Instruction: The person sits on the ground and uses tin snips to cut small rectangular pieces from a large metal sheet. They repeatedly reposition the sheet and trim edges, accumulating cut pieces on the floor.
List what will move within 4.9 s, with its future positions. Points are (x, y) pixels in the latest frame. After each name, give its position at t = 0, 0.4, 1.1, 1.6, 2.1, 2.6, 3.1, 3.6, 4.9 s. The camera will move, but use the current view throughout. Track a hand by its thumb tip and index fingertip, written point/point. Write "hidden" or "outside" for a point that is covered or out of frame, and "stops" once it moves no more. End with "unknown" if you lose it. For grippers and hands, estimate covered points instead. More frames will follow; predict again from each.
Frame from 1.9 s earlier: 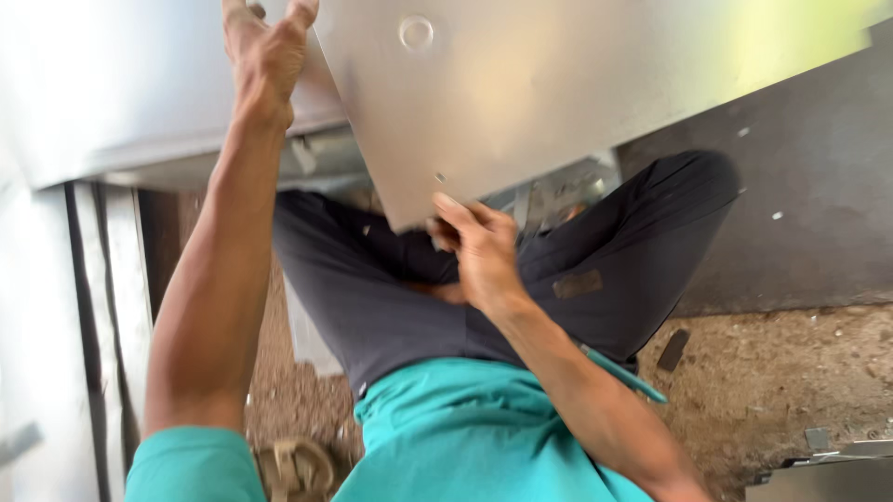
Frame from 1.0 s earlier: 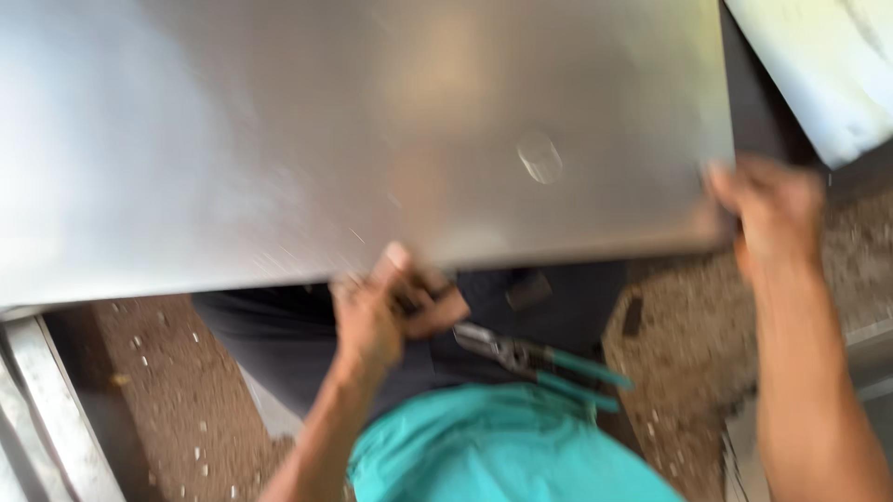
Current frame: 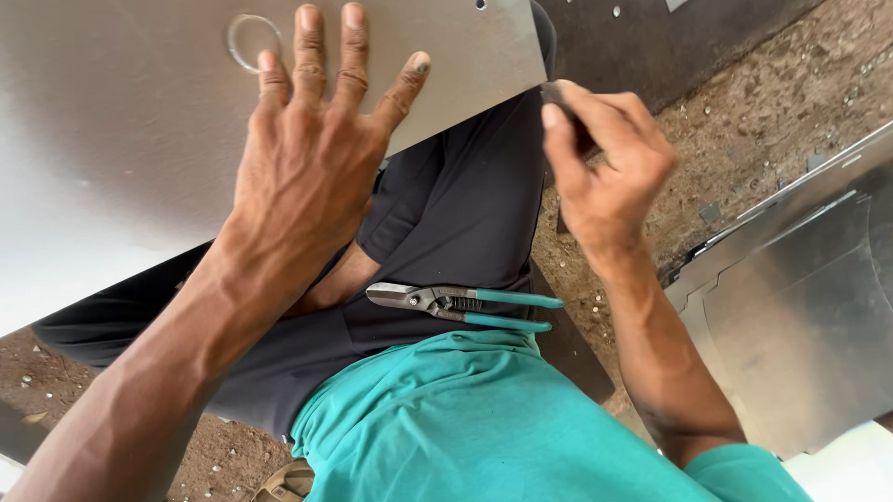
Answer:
large metal sheet with ring mark: (181, 112) (189, 112) (205, 117) (208, 124) (206, 128) (258, 167) (186, 301) (204, 304) (228, 196)
tin snips with teal handles: (458, 303) (458, 303) (458, 303) (458, 303) (458, 303) (457, 296) (408, 287) (338, 275) (419, 236)
small brown notched metal template: (557, 100) (538, 91) (545, 87) (549, 83) (512, 114) (480, 139) stops
left hand: (352, 136)/(420, 66) (362, 153)/(422, 65) (351, 158)/(422, 65) (365, 147)/(422, 66) (362, 147)/(423, 45) (348, 132)/(372, 121) (244, 346)/(226, 325) (279, 345)/(278, 316) (349, 189)/(349, 180)
right hand: (559, 110)/(567, 88) (535, 104)/(543, 83) (514, 86)/(518, 75) (555, 93)/(563, 75) (535, 110)/(542, 99) (532, 323)/(530, 286) (509, 310)/(469, 276) (456, 279)/(434, 263) (432, 312)/(414, 301)

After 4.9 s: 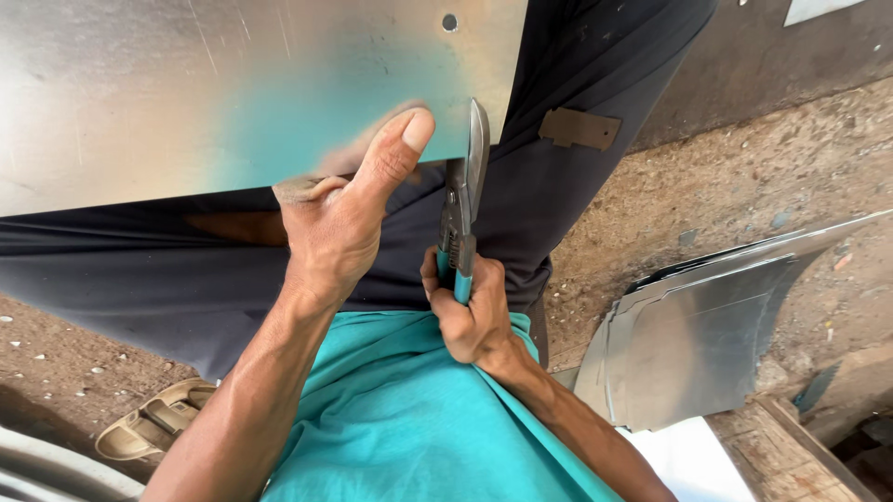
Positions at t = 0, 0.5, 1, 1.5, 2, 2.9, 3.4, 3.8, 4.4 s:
large metal sheet with ring mark: (237, 84) (228, 51) outside (133, 1) outside outside (89, 153) (137, 143) (112, 150)
tin snips with teal handles: (462, 209) (475, 164) (513, 121) (559, 221) (533, 183) (493, 148) (422, 218) (347, 204) (332, 193)
left hand: (418, 137)/(412, 118) (423, 136)/(424, 128) (415, 145)/(415, 135) (482, 17)/(491, 11) (386, 71)/(388, 60) (495, 28)/(498, 2) (161, 220)/(123, 191) (230, 229)/(147, 166) (207, 254)/(166, 185)
right hand: (443, 293)/(424, 273) (444, 264)/(433, 242) (516, 222)/(515, 208) (524, 294)/(514, 282) (487, 278)/(461, 227) (434, 241)/(417, 219) (531, 259)/(486, 214) (480, 229)/(444, 187) (456, 207)/(462, 192)

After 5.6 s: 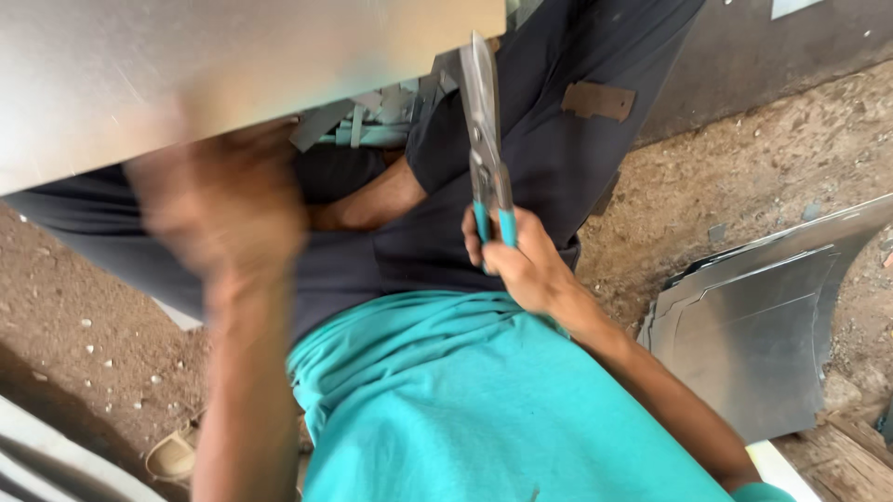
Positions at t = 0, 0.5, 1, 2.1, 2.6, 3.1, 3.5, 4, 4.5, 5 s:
large metal sheet with ring mark: (195, 63) (223, 97) (206, 108) (210, 85) outside outside outside outside outside outside
large plain metal sheet: (795, 7) (795, 7) (795, 7) (795, 7) (795, 7) (795, 7) (795, 7) (795, 7) outside outside
tin snips with teal handles: (487, 151) (453, 142) (460, 130) (461, 167) (497, 225) (483, 236) stops
left hand: (179, 121)/(223, 143) (244, 94)/(259, 84) (265, 90)/(267, 80) (254, 194)/(212, 114) outside outside outside outside outside (565, 98)/(562, 66)
right hand: (494, 254)/(474, 240) (512, 229)/(481, 205) (517, 206)/(503, 197) (506, 226)/(501, 213) (540, 261)/(549, 226) outside/(306, 21) outside unknown

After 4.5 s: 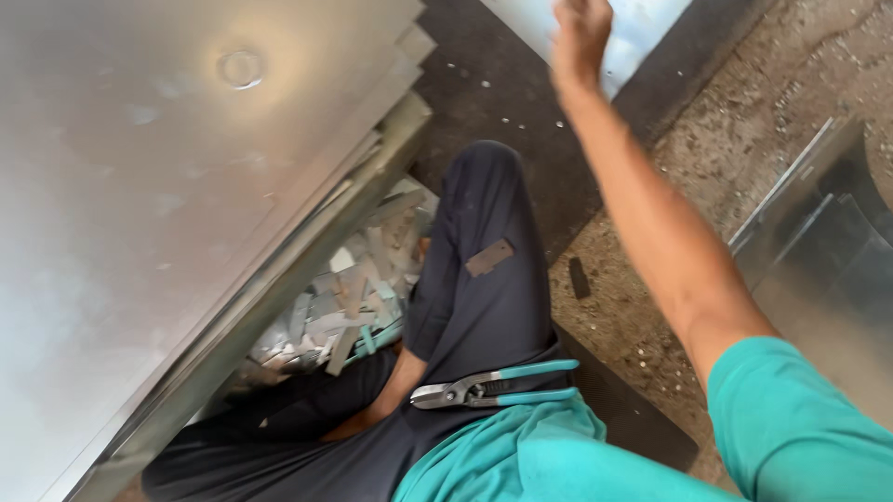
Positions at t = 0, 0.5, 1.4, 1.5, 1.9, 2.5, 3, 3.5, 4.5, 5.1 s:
large plain metal sheet: (607, 28) (591, 16) (677, 42) (698, 60) (668, 74) (300, 206) (212, 288) (255, 286) (284, 291) (268, 299)
small brown notched metal template: (490, 258) (490, 258) (490, 258) (490, 258) (490, 258) (490, 258) (490, 258) (535, 229) (513, 224) (532, 254)
left hand: (125, 419)/(70, 415) (449, 275)/(441, 256) outside outside outside (322, 391)/(303, 379) (204, 439)/(238, 459) (390, 286)/(431, 207) (394, 279)/(431, 214) (404, 291)/(429, 214)
right hand: outside (611, 20)/(610, 37) (745, 280)/(734, 288) (731, 283)/(718, 290) (680, 287)/(669, 296) (681, 240)/(673, 237) (551, 163)/(546, 167) (532, 256)/(536, 235) (524, 238)/(518, 219) (467, 245)/(471, 234)

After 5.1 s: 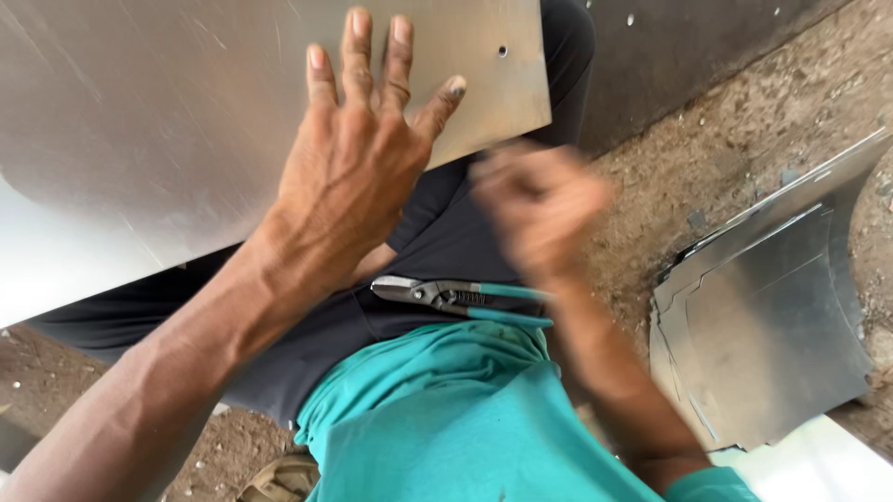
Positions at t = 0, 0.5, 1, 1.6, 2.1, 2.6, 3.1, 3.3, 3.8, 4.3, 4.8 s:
large plain metal sheet: (209, 119) (209, 136) (255, 182) (194, 272) (199, 270) (169, 241) (252, 191) (255, 195) (254, 191) (243, 192) (218, 179)
tin snips with teal handles: (458, 297) (458, 297) (462, 288) (397, 233) (345, 231) (410, 199) (450, 240) (453, 239) (446, 217) (445, 175) (530, 212)
small brown notched metal template: (553, 173) (558, 206) (531, 189) stops
left hand: (391, 167)/(453, 77) (433, 198)/(460, 144) (396, 183)/(405, 169) (266, 297)/(238, 282) (272, 296)/(282, 300) (246, 263)/(242, 243) (371, 187)/(390, 180) (369, 189)/(385, 181) (378, 192)/(388, 186) (387, 200)/(398, 198) (476, 118)/(468, 97)
right hand: (495, 136)/(503, 123) (530, 206)/(545, 171) (532, 321)/(526, 275) (489, 273)/(449, 249) (448, 252)/(418, 235) (469, 274)/(439, 254) (455, 337)/(424, 291) (458, 332)/(435, 299) (440, 292)/(438, 288) (440, 262)/(435, 256) (534, 289)/(526, 285)

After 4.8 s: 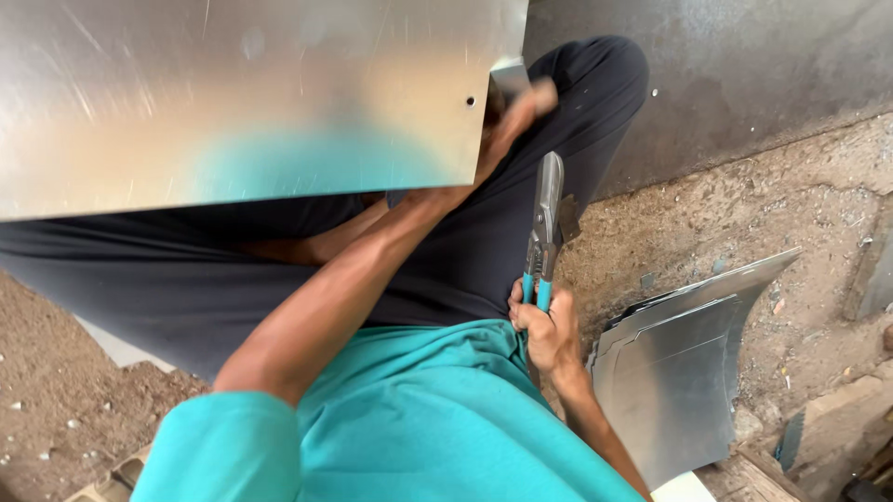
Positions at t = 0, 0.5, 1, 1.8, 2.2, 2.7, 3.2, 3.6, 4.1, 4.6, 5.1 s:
large plain metal sheet: (244, 98) (203, 86) (298, 19) (215, 101) (271, 156) (275, 142) (238, 148) (215, 111) (277, 125) (259, 140) (253, 110)
tin snips with teal handles: (543, 234) (552, 228) (485, 177) (507, 258) (451, 188) (446, 176) (457, 201) (487, 200) (489, 204) (504, 211) (473, 211)
left hand: (538, 128)/(535, 107) (419, 185)/(423, 180) (490, 100)/(483, 90) (332, 177)/(331, 164) (329, 215)/(299, 188) (335, 220)/(310, 188) (267, 221)/(256, 196) (382, 137)/(383, 127) (454, 145)/(459, 131) (412, 155)/(425, 142) (440, 137)/(438, 119)
right hand: (523, 309)/(514, 303) (519, 294)/(504, 284) (437, 262)/(422, 236) (537, 318)/(506, 282) (517, 239)/(481, 218) (503, 216)/(508, 209) (514, 251)/(498, 237) (486, 297)/(454, 260) (477, 294)/(464, 284) (534, 296)/(514, 275) (453, 320)/(437, 277)

